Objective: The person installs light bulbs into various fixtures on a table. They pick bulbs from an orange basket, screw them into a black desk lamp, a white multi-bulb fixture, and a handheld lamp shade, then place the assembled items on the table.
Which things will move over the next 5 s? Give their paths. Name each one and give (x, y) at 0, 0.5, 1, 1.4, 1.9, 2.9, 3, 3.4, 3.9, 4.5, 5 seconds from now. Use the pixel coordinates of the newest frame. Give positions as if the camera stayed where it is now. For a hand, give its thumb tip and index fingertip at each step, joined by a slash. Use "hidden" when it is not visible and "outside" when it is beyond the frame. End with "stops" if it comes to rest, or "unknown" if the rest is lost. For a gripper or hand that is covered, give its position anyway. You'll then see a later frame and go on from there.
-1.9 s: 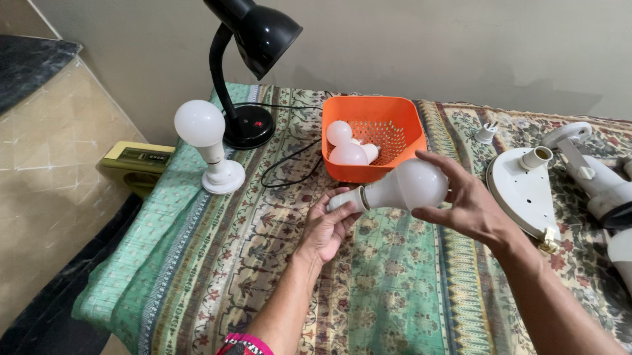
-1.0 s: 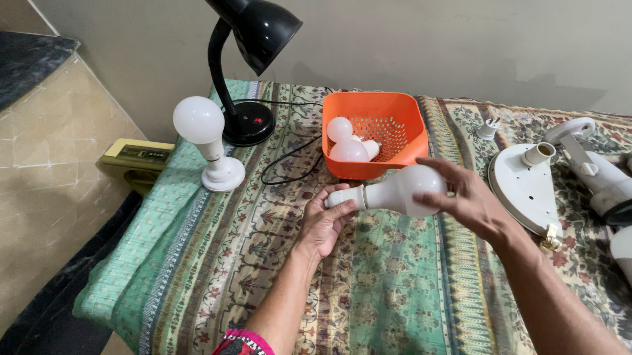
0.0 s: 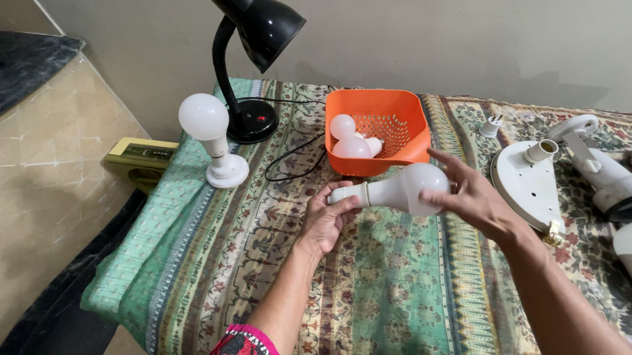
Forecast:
white LED bulb: (411, 190) (409, 189) (410, 191) (410, 192) (399, 193) (246, 207) (246, 208) (241, 215) (232, 214) (233, 206) (251, 191)
white cylindrical bulb socket: (349, 196) (348, 196) (348, 197) (348, 199) (339, 199) (196, 201) (197, 205) (198, 211) (186, 211) (195, 205) (207, 196)
left hand: (354, 199)/(350, 185) (352, 197)/(349, 185) (353, 199)/(350, 187) (352, 196)/(350, 189) (344, 196)/(343, 186) (197, 193)/(185, 193) (200, 196)/(183, 191) (204, 207)/(193, 195) (180, 219)/(162, 211) (212, 215)/(210, 211) (227, 216)/(221, 213)
right hand: (418, 199)/(428, 148) (419, 212)/(422, 155) (412, 218)/(413, 162) (414, 222)/(411, 164) (407, 208)/(401, 165) (233, 201)/(261, 189) (232, 204)/(261, 186) (235, 210)/(268, 186) (291, 228)/(311, 210) (232, 231)/(244, 184) (261, 218)/(273, 163)

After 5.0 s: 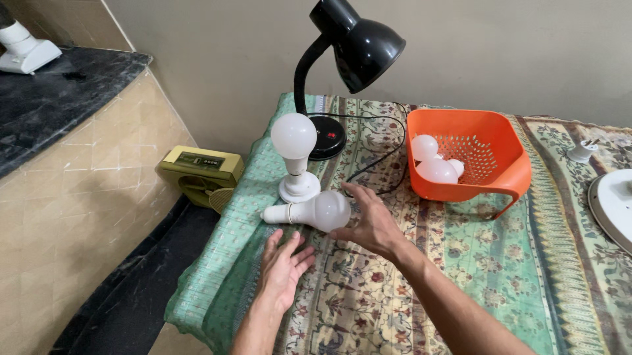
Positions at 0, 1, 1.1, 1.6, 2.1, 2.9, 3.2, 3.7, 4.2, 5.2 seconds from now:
white LED bulb: (324, 211) (310, 250) stops
white cylindrical bulb socket: (278, 214) (267, 235) stops
white semicircular light fixture: (613, 209) (613, 209) (613, 209) (613, 209) (613, 209) (589, 227) (586, 232) (606, 241) (558, 307) (430, 308)
left hand: (294, 235)/(282, 230) (268, 256)/(249, 243) (267, 257)/(245, 245) (260, 265)/(243, 249) (384, 270)/(355, 228) (481, 295)/(455, 265) (469, 295)/(446, 265) (517, 287)/(485, 256) (580, 296)/(550, 233) (427, 280)/(422, 239)
right hand: (332, 241)/(344, 183) (408, 288)/(413, 252) (410, 287)/(414, 253) (403, 280)/(413, 244) (433, 281)/(447, 251) (607, 199)/(631, 177) (609, 191)/(621, 179) outside (586, 253)/(589, 220) (435, 283)/(440, 252)

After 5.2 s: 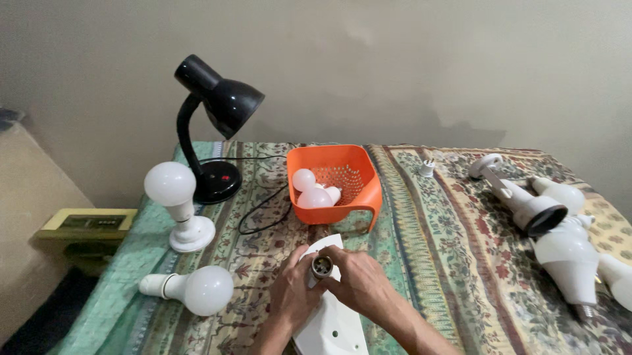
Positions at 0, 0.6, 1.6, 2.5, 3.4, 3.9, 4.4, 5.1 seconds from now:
white semicircular light fixture: (331, 311) (333, 295) (338, 281) (336, 282) (382, 309) (339, 311) (335, 312) (349, 304)
large white LED bulb: (318, 198) (318, 198) (312, 197) (360, 147) (385, 215) (379, 222) (373, 226) (372, 225)
left hand: (324, 286)/(316, 250) (335, 280)/(318, 254) (337, 276)/(321, 254) (331, 280)/(316, 255) (362, 253)/(345, 220) (328, 296)/(301, 252) (335, 276)/(321, 253) (346, 268)/(336, 253)
right hand: (323, 285)/(324, 258) (340, 199)/(336, 184) (318, 210)/(324, 192) (377, 140)/(358, 138) (410, 242)/(375, 182) (395, 258)/(373, 194) (383, 260)/(368, 194) (392, 251)/(357, 196)

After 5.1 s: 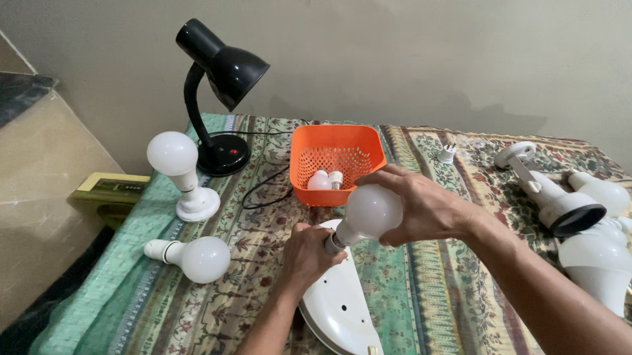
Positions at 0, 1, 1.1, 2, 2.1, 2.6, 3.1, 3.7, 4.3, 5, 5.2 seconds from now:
white semicircular light fixture: (336, 294) (334, 291) (333, 291) (334, 293) (334, 294) (336, 293) (339, 294) (341, 293) (338, 294) (347, 301) (350, 313)
large white LED bulb: (369, 214) (380, 216) (378, 210) (365, 211) (367, 212) (368, 209) (367, 207) (369, 207) (365, 204) (351, 189) (365, 197)
left hand: (343, 256)/(335, 239) (343, 258)/(340, 238) (344, 258)/(340, 238) (343, 252)/(337, 236) (344, 253)/(337, 237) (346, 252)/(339, 234) (347, 253)/(343, 238) (350, 251)/(342, 232) (348, 249)/(341, 232) (361, 251)/(357, 234) (375, 271)/(370, 226)
right hand: (388, 243)/(356, 181) (397, 229)/(378, 179) (385, 214)/(376, 174) (364, 230)/(361, 174) (367, 233)/(358, 172) (378, 223)/(370, 170) (366, 216)/(368, 170) (374, 229)/(351, 162) (367, 221)/(361, 166) (378, 234)/(356, 185) (377, 240)/(354, 218)

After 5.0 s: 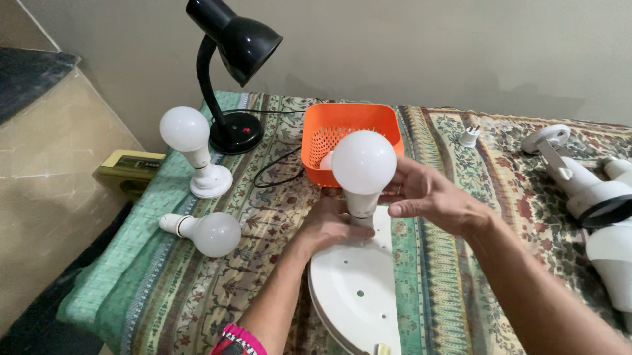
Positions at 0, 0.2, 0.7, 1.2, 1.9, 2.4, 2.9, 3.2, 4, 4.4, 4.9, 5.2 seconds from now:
white LED bulb: (212, 234) (212, 234) (212, 234) (212, 234) (212, 234) (211, 218) (222, 210) (222, 213) (216, 215) stops
white cylindrical bulb socket: (176, 224) (176, 224) (176, 224) (176, 224) (176, 224) (178, 210) (193, 208) (191, 209) (176, 210) stops
white semicircular light fixture: (355, 284) (358, 296) (372, 288) (372, 297) (212, 291) (187, 281) (213, 257) (204, 261) (186, 253) stops
large white LED bulb: (363, 170) (379, 177) (376, 166) (398, 180) (90, 237) (97, 229) (142, 215) (145, 214) (131, 217) (123, 219) stops
left hand: (372, 234)/(368, 217) (385, 255)/(382, 209) (384, 233)/(376, 211) (398, 251)/(393, 218) (175, 252)/(153, 250) (145, 246)/(130, 244) (171, 228)/(160, 231) (167, 255)/(117, 237) (438, 230)/(431, 207) (452, 242)/(436, 224) (450, 249)/(433, 230) (451, 248)/(434, 228)
right hand: (389, 216)/(369, 165) (388, 222)/(366, 199) (367, 215)/(370, 186) (394, 235)/(383, 202) (278, 286)/(267, 247) (215, 249)/(218, 198) (230, 231)/(225, 191) (244, 223)/(251, 190) (462, 221)/(466, 198) (475, 157)/(495, 138) (456, 145)/(467, 133) (463, 142)/(476, 130)

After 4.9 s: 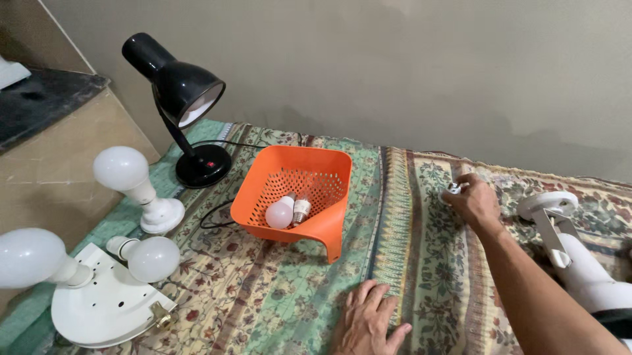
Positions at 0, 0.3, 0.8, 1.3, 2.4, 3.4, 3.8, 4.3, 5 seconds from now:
white plug-in socket adapter: (453, 191) (450, 199) (421, 243) (398, 292) (257, 271) (267, 270) (273, 272) (280, 286) (287, 299)
small clear bulb with white base: (301, 209) (301, 209) (301, 209) (301, 209) (301, 209) (313, 208) (315, 205) (353, 295) (319, 307)
left hand: (406, 331)/(393, 301) (407, 330)/(394, 300) (403, 327)/(388, 304) (364, 314)/(365, 283) (273, 280)/(265, 260) (284, 281)/(275, 261) (289, 282)/(279, 260) (294, 304)/(297, 275) (304, 314)/(310, 281)
right hand: (443, 197)/(460, 182) (449, 195)/(468, 181) (438, 242)/(428, 228) (419, 291)/(402, 288) (320, 229)/(336, 213) (297, 197)/(319, 180) (326, 205)/(337, 187) (366, 303)/(375, 278) (324, 304)/(333, 289)

